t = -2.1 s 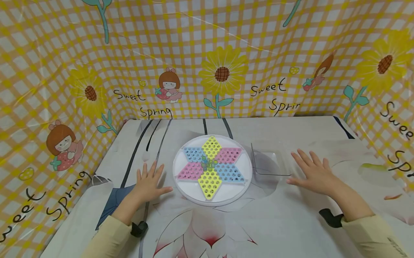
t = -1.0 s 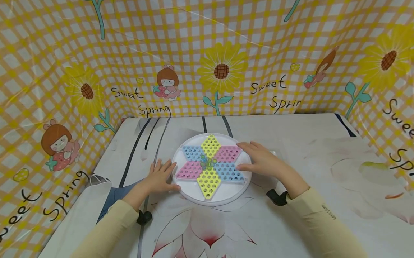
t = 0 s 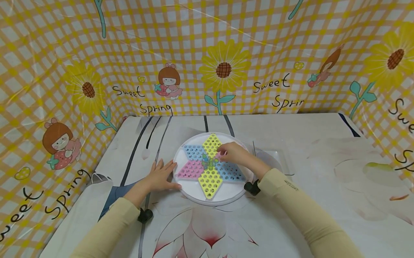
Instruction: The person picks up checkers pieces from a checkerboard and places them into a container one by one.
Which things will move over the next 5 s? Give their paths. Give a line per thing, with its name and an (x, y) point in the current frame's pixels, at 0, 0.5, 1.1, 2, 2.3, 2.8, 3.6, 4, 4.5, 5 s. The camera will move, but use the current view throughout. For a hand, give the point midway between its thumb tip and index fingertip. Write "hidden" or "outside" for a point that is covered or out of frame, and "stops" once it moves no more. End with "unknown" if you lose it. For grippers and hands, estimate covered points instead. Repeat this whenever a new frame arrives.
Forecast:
yellow-green glass marble: hidden (214, 160) (214, 160) (215, 160) (217, 157) (226, 141) (261, 131) (276, 130) (285, 136) (263, 173)
right hand: (229, 155) (227, 159) (227, 161) (228, 161) (230, 158) (236, 143) (269, 133) (283, 132) (292, 138) (292, 140)

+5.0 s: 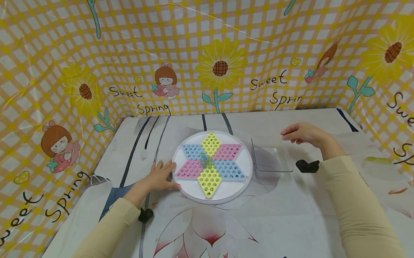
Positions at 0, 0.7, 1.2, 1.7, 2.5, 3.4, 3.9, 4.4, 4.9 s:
right hand: (290, 137) (280, 129) (257, 130) (241, 136) (224, 150) (224, 161) stops

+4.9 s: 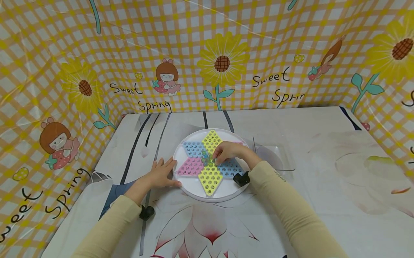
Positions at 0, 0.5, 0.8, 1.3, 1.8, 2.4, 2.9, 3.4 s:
pale blue glass marble: (214, 158) (217, 150) (226, 142) (244, 138) (258, 138) (277, 138) (282, 140) (284, 140)
right hand: (226, 161) (230, 151) (237, 144) (254, 140) (268, 139) (285, 139) (290, 140) (292, 142)

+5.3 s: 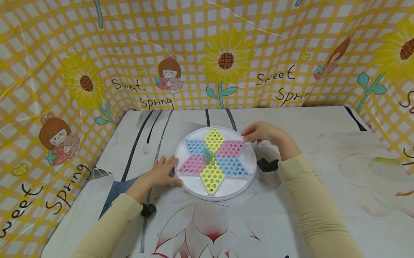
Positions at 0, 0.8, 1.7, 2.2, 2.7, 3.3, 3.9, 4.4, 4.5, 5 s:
yellow-green glass marble: hidden hidden (212, 154) (212, 154) (212, 154) (215, 152) (223, 145) (237, 138) (240, 138) (255, 135)
right hand: (253, 138) (235, 147) (224, 155) (224, 156) (224, 156) (227, 152) (234, 145) (247, 140) (250, 139) (264, 137)

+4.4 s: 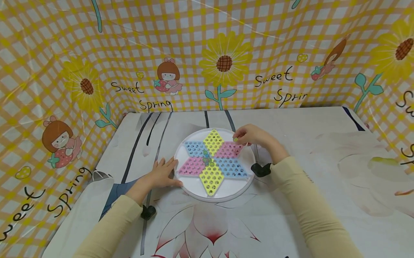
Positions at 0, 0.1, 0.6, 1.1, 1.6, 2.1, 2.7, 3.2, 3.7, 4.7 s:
yellow-green glass marble: (235, 139) (238, 139) (253, 136) (264, 137) (274, 139) (278, 139) (261, 162) stops
right hand: (246, 141) (248, 140) (262, 138) (272, 138) (282, 139) (286, 140) (287, 139) (279, 138) (261, 137) (229, 153)

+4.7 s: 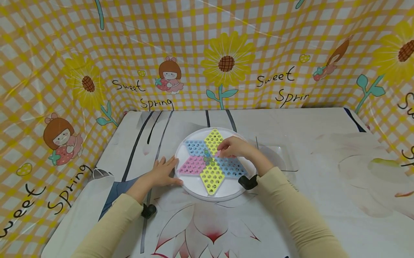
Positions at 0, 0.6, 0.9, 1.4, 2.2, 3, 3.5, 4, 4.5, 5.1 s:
yellow-green glass marble: (213, 162) (213, 162) (213, 162) (213, 161) (214, 160) (223, 150) (243, 141) (260, 137) (273, 138) (283, 140)
right hand: (230, 153) (225, 162) (225, 164) (224, 164) (227, 164) (237, 151) (254, 143) (271, 139) (282, 139) (292, 141)

